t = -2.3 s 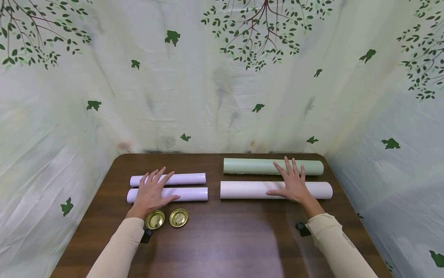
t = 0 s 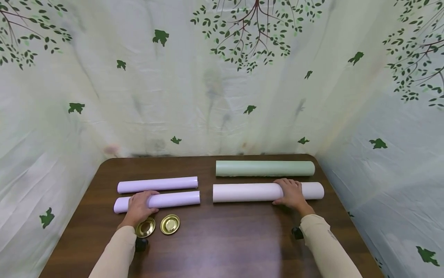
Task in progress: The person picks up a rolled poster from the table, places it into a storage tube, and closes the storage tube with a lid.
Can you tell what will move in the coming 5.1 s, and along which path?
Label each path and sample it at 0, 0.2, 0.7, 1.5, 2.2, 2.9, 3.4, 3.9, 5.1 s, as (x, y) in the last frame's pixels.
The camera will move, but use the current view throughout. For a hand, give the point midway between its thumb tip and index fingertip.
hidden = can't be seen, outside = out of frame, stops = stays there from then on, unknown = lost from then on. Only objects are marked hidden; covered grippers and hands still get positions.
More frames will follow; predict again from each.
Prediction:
rolled lavender poster: (158, 201) (158, 201) (158, 201) (154, 200) (146, 195) (146, 196) (149, 197) (153, 197) (163, 198)
left hand: (152, 202) (152, 202) (152, 201) (147, 198) (140, 195) (139, 196) (143, 197) (147, 197) (157, 198)

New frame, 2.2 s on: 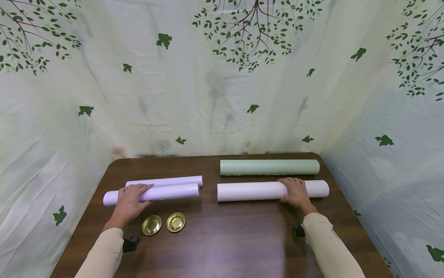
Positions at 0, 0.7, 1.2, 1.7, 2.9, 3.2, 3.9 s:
rolled lavender poster: (152, 194) (152, 194) (155, 195) (159, 195) (168, 196) (170, 195) (176, 196)
left hand: (146, 194) (145, 195) (149, 196) (152, 195) (163, 196) (165, 197) (171, 197)

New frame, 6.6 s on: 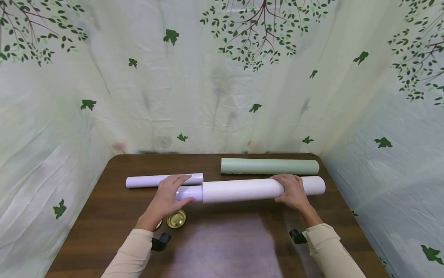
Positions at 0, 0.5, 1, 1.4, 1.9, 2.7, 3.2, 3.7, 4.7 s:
left hand: (186, 187) (161, 182) (159, 188) (159, 190) (161, 188) (171, 189) (179, 189) (184, 189) (191, 188)

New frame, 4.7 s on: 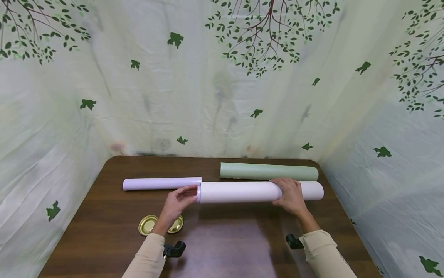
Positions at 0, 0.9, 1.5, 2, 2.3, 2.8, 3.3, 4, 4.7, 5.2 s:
round gold lid: (176, 224) (176, 224) (176, 224) (176, 224) (176, 224) (172, 223) (173, 222) (177, 215) (181, 211) (184, 205)
left hand: (191, 192) (194, 193) (178, 205) (172, 218) (170, 222) (172, 224) (172, 222) (176, 214) (180, 209) (183, 204)

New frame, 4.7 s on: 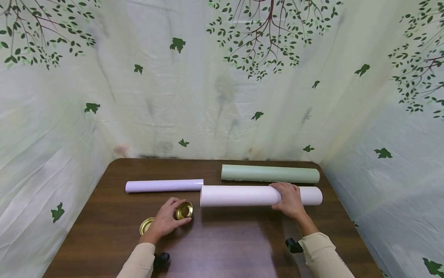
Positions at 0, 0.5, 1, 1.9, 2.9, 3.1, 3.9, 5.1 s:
round gold lid: (183, 212) (186, 206) (188, 200) (194, 194) (200, 193) stops
left hand: (182, 210) (185, 205) (186, 199) (189, 194) (195, 193) stops

